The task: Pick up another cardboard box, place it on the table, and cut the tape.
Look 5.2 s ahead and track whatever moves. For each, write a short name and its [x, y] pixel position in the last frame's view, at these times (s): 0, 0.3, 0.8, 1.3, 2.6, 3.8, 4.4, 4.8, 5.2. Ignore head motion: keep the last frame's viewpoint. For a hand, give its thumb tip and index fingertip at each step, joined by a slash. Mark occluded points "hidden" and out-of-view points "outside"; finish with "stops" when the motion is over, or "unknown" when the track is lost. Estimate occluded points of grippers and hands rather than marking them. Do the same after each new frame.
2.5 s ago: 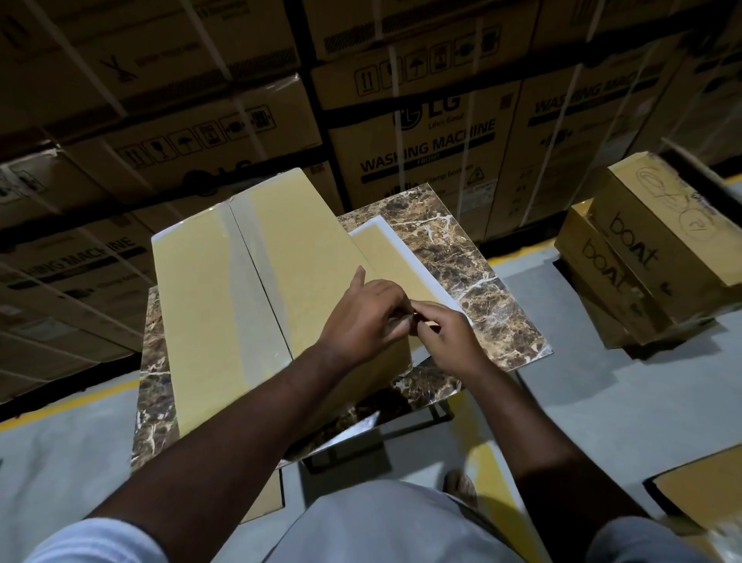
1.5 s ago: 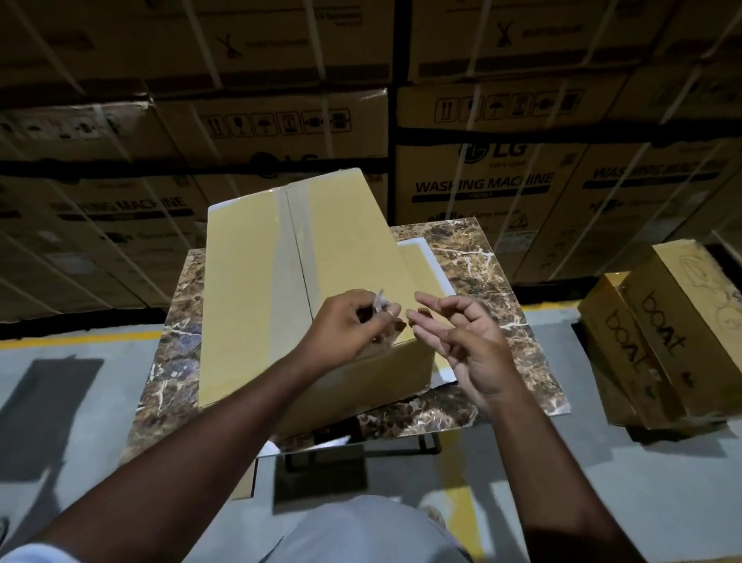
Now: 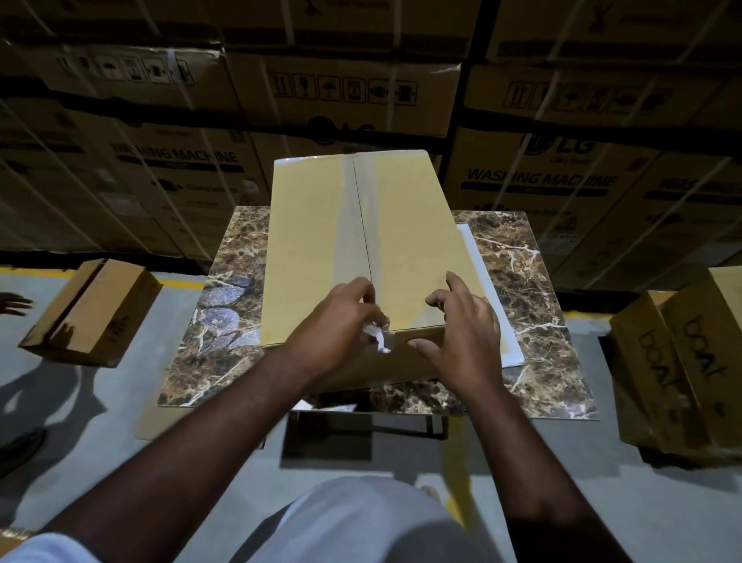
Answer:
yellowish cardboard box: [362, 261] [362, 261] [364, 266] [363, 266] [359, 265] [346, 270] [344, 273] stops
small crumpled tape scrap: [376, 337] [371, 333] [363, 336] [372, 343] [272, 333] [203, 325] [247, 327] [226, 332] [232, 320]
left hand: [375, 334]/[388, 320] [362, 319]/[379, 323] [386, 336]/[383, 323] [375, 339]/[391, 329] [282, 326]/[276, 325] [236, 332]/[214, 332] [282, 335]/[264, 323] [249, 327]/[249, 341] [247, 325]/[249, 326]
right hand: [411, 341]/[430, 303] [411, 342]/[431, 304] [412, 342]/[431, 304] [410, 342]/[430, 304] [359, 314]/[364, 285] [315, 316]/[336, 285] [316, 316]/[338, 285] stops

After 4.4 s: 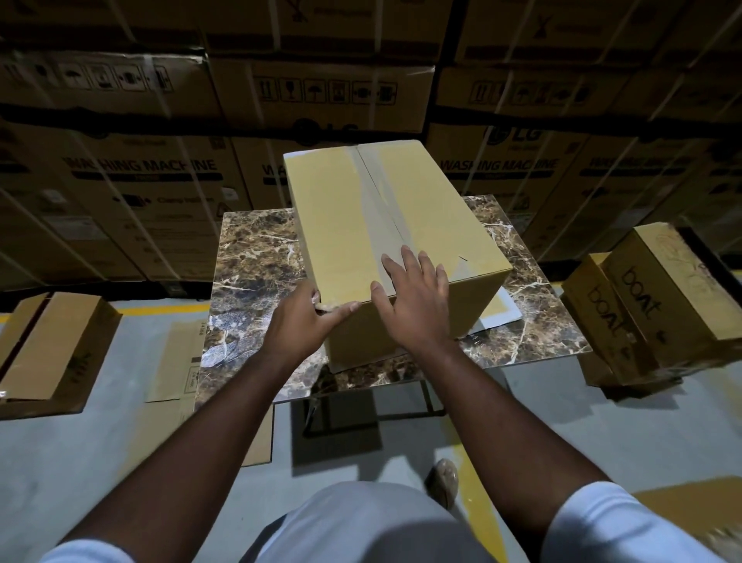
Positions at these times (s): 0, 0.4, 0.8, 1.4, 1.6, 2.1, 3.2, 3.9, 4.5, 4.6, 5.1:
yellowish cardboard box: [388, 246] [389, 248] [390, 251] [388, 249] [388, 248] [386, 246] [420, 252] stops
small crumpled tape scrap: [317, 302] [292, 312] [286, 305] [314, 311] [311, 312] [291, 283] [556, 340] outside outside outside outside
left hand: [355, 303]/[328, 298] [312, 305]/[317, 317] [300, 308]/[302, 308] [339, 308]/[315, 309] [330, 306]/[317, 316] [319, 281]/[292, 270] [540, 329]/[541, 298] outside outside outside outside
right hand: [379, 283]/[388, 256] [380, 283]/[389, 257] [384, 286]/[393, 258] [383, 284]/[393, 259] [384, 284]/[393, 259] [378, 281]/[386, 261] [559, 352]/[567, 325] outside outside outside outside

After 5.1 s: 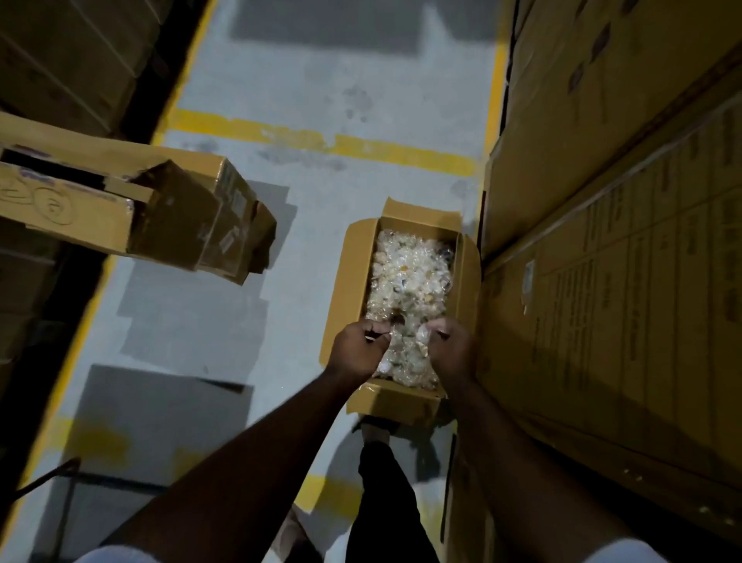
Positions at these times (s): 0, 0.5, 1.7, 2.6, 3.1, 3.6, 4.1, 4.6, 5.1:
left hand: [387, 335]/[387, 334] [381, 337]/[382, 335] outside outside unknown
right hand: [434, 339]/[424, 330] [428, 333]/[425, 330] outside outside outside outside outside outside outside

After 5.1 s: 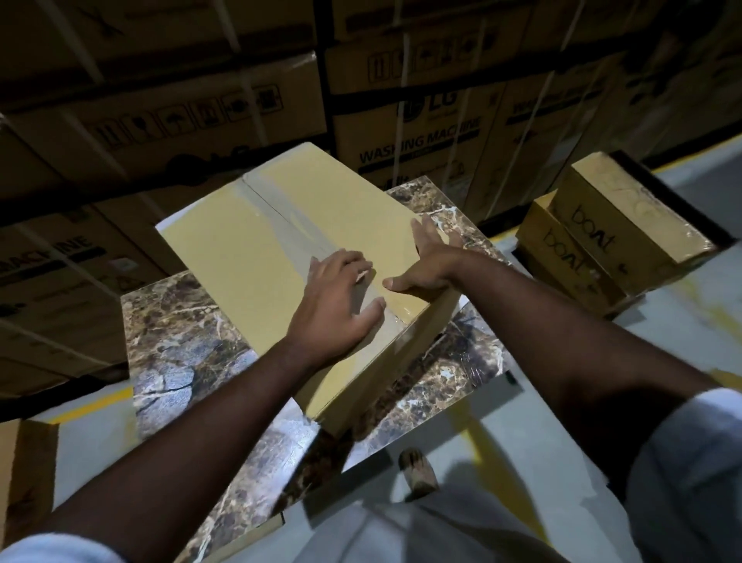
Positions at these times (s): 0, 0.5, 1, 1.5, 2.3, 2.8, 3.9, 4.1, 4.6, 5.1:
yellowish cardboard box: [315, 279] [313, 271] [323, 275] [344, 281] [357, 289] [361, 294] [367, 274] [363, 264] [329, 297] [309, 298]
long clear tape strip: [290, 226] [290, 226] [381, 294] [390, 319] [393, 327] [394, 324] [365, 307] [361, 298] [323, 293] [355, 214]
left hand: [385, 297]/[370, 267] [379, 292]/[373, 274] [390, 294]/[375, 281] [409, 329]/[398, 311] [425, 333]/[413, 318] [422, 324]/[412, 325] [426, 348]/[387, 283] [407, 338]/[359, 302] [299, 384]/[262, 339] [324, 319]/[268, 287]
right hand: [384, 286]/[414, 220] [380, 280]/[417, 213] [380, 277]/[408, 218] [391, 279]/[407, 218] [421, 256]/[407, 239] [422, 257]/[413, 248] [386, 307]/[384, 307] [380, 289]/[383, 294] [351, 268]/[345, 285] [393, 165]/[387, 179]

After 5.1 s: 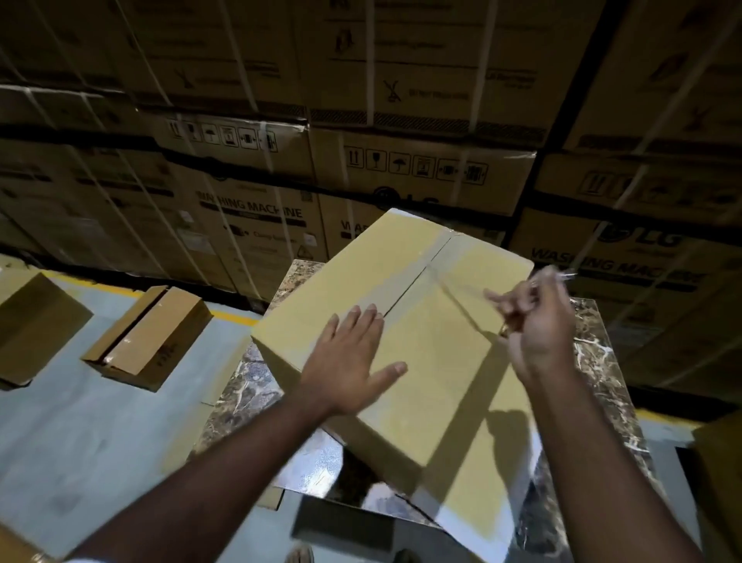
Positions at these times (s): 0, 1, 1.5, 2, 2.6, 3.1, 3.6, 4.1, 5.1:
yellowish cardboard box: [400, 337] [367, 319] [368, 318] [417, 321] [493, 314] [497, 313] [492, 313] [495, 313] [489, 316]
long clear tape strip: [487, 296] [515, 335] [529, 329] [513, 359] [450, 358] [474, 352] [431, 355] [427, 350] [423, 364]
left hand: [402, 361]/[380, 310] [335, 367]/[351, 297] [462, 337]/[443, 298] [503, 415]/[486, 333] [420, 346]/[417, 347] [435, 338]/[426, 339] [410, 367]/[428, 346] [388, 348]/[402, 320] [376, 366]/[384, 365]
right hand: [539, 274]/[525, 282] [530, 341]/[526, 357] [572, 328]/[566, 342] [523, 384]/[510, 333] [464, 366]/[473, 358] [463, 368]/[480, 351] [440, 368]/[447, 357] [453, 369]/[455, 360] [445, 363]/[450, 358]

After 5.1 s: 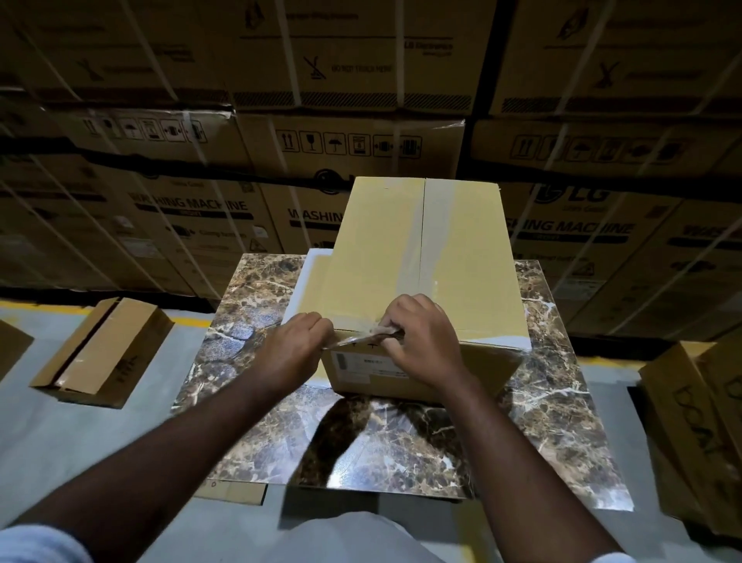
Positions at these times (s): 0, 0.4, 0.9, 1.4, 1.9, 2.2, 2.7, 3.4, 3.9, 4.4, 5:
long clear tape strip: [362, 339] [395, 341] [426, 351] [448, 360] [464, 360] [489, 367] [540, 376] [559, 361] [516, 347] [692, 407] [543, 377]
left hand: [317, 348]/[323, 345] [388, 375]/[392, 348] [412, 386]/[432, 378] [404, 356]/[437, 308] [416, 353]/[437, 308] [415, 353]/[435, 310] [450, 358]/[472, 311] [515, 351]/[515, 333] [495, 354]/[504, 318] [490, 344]/[502, 321] [547, 361]/[553, 382]
right hand: [384, 336]/[386, 330] [404, 343]/[416, 330] [418, 343]/[439, 368] [438, 359]/[453, 370] [455, 363]/[462, 360] [502, 365]/[494, 362] [555, 369]/[549, 366] [577, 353]/[562, 334] [527, 364]/[521, 349] [681, 401]/[708, 409] [512, 392]/[511, 364]

